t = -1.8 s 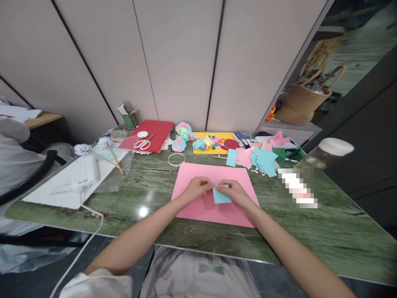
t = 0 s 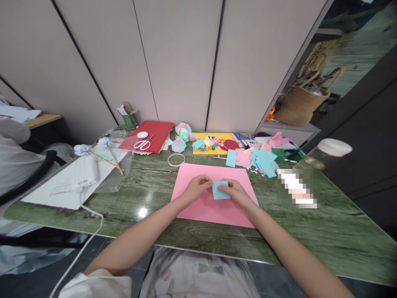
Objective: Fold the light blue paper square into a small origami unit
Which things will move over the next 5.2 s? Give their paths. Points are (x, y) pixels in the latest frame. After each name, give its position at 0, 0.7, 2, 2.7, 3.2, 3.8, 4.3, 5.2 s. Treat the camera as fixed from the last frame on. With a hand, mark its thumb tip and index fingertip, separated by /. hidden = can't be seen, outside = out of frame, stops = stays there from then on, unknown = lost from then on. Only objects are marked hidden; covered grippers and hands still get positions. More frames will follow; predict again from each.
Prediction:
light blue origami paper: (221, 190) (223, 193) (220, 182) (217, 178) (216, 178) (217, 180) (219, 183) (220, 183)
left hand: (214, 183)/(213, 185) (216, 186)/(216, 189) (214, 183)/(212, 185) (210, 177)/(210, 179) (208, 176)/(209, 178) (210, 178)/(211, 180) (212, 182)/(212, 181) (215, 186)/(214, 183)
right hand: (219, 187)/(219, 189) (217, 188)/(218, 190) (222, 183)/(223, 185) (227, 180)/(225, 183) (227, 178)/(225, 182) (227, 178)/(224, 185) (222, 183)/(221, 185) (218, 185)/(217, 186)

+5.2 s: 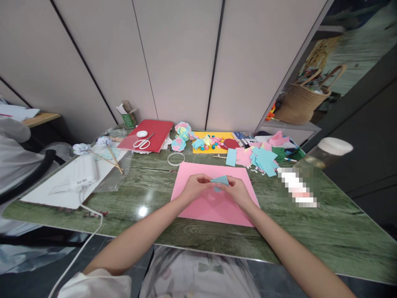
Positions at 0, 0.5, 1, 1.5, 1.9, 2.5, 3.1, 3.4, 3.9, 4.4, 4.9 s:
light blue origami paper: (220, 182) (219, 184) (218, 192) (216, 192) (215, 194) (213, 187) (217, 187) (219, 185) (220, 187) (220, 193) (216, 182)
left hand: (215, 185)/(214, 182) (214, 183)/(213, 184) (215, 184)/(214, 186) (215, 185)/(212, 189) (215, 188)/(206, 191) (213, 183)/(211, 175) (215, 186)/(216, 178) (218, 192)/(220, 177) (215, 183)/(216, 175) (215, 186)/(213, 189) (210, 176)/(209, 180)
right hand: (218, 184)/(217, 185) (217, 186)/(215, 186) (220, 181)/(220, 185) (218, 183)/(218, 186) (217, 187)/(219, 190) (216, 190)/(216, 194) (217, 186)/(217, 189) (219, 183)/(216, 185) (218, 185)/(219, 188) (216, 188)/(215, 190) (220, 183)/(218, 184)

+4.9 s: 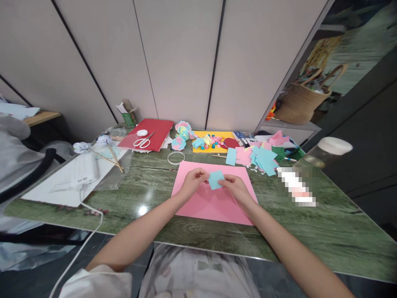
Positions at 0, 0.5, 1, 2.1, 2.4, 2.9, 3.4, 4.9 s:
light blue origami paper: (216, 180) (210, 172) (213, 177) (216, 189) (217, 188) (217, 188) (217, 188) (218, 185)
left hand: (210, 175)/(208, 179) (203, 168)/(201, 172) (207, 172)/(205, 176) (213, 179)/(215, 181) (215, 185)/(215, 178) (215, 184)/(215, 179) (215, 184)/(215, 178) (213, 182)/(213, 175)
right hand: (220, 182)/(218, 183) (228, 175)/(228, 178) (222, 183)/(220, 174) (218, 184)/(220, 181) (218, 184)/(220, 180) (218, 183)/(220, 179) (218, 183)/(220, 176) (223, 178)/(223, 184)

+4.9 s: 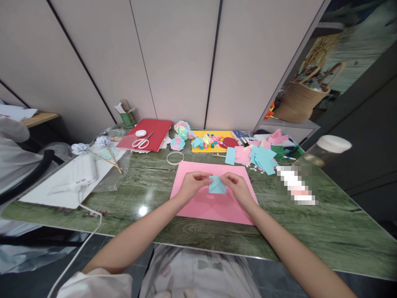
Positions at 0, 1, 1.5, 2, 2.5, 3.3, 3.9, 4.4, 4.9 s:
left hand: (213, 182)/(212, 175) (212, 181)/(212, 175) (212, 181)/(212, 175) (212, 181)/(211, 175) (211, 181)/(211, 175) (211, 181)/(212, 174) (216, 186)/(216, 181) stops
right hand: (222, 178)/(223, 184) (217, 183)/(215, 184) (214, 187)/(211, 186) (212, 190)/(211, 191) (212, 192)/(212, 189) (217, 184)/(215, 184) (220, 180)/(218, 183) (218, 182)/(221, 186) (219, 182)/(222, 187)

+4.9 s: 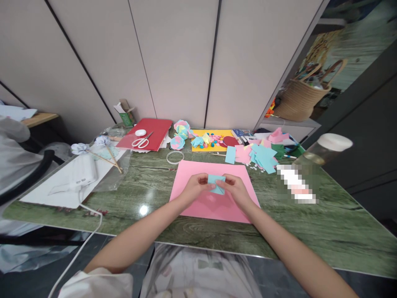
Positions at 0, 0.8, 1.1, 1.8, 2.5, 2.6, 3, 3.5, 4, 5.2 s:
light blue origami paper: (217, 184) (213, 181) (214, 185) (215, 180) (218, 183) (218, 183) (215, 179) (212, 176) (214, 168) (214, 175)
left hand: (216, 187)/(215, 183) (212, 181)/(214, 180) (215, 184)/(215, 181) (211, 179)/(210, 173) (212, 181)/(213, 178) (212, 181)/(213, 177) (208, 177)/(208, 172) (206, 172)/(206, 169) (214, 168)/(211, 166) (210, 173)/(210, 171)
right hand: (219, 181)/(222, 186) (223, 177)/(223, 184) (217, 183)/(218, 188) (219, 180)/(218, 184) (218, 183)/(217, 184) (218, 183)/(216, 184) (220, 181)/(219, 182) (221, 179)/(223, 183) (220, 164)/(218, 168) (221, 170)/(215, 176)

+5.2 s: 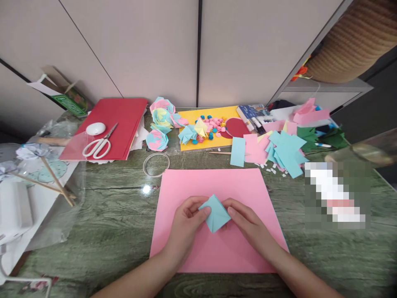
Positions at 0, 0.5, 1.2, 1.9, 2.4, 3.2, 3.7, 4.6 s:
light blue origami paper: (215, 214) (219, 220) (225, 227) (215, 211) (218, 215) (221, 226) (219, 224) (222, 221)
left hand: (210, 209)/(209, 201) (215, 215)/(215, 208) (220, 223)/(220, 214) (207, 209)/(209, 193) (209, 212)/(214, 201) (221, 226)/(217, 208) (217, 217)/(215, 211) (216, 217)/(212, 210)
right hand: (228, 208)/(218, 215) (222, 218)/(218, 201) (225, 209)/(227, 218) (221, 232)/(215, 210) (225, 212)/(228, 217) (223, 216)/(220, 214) (218, 223)/(220, 207) (219, 221)/(220, 204)

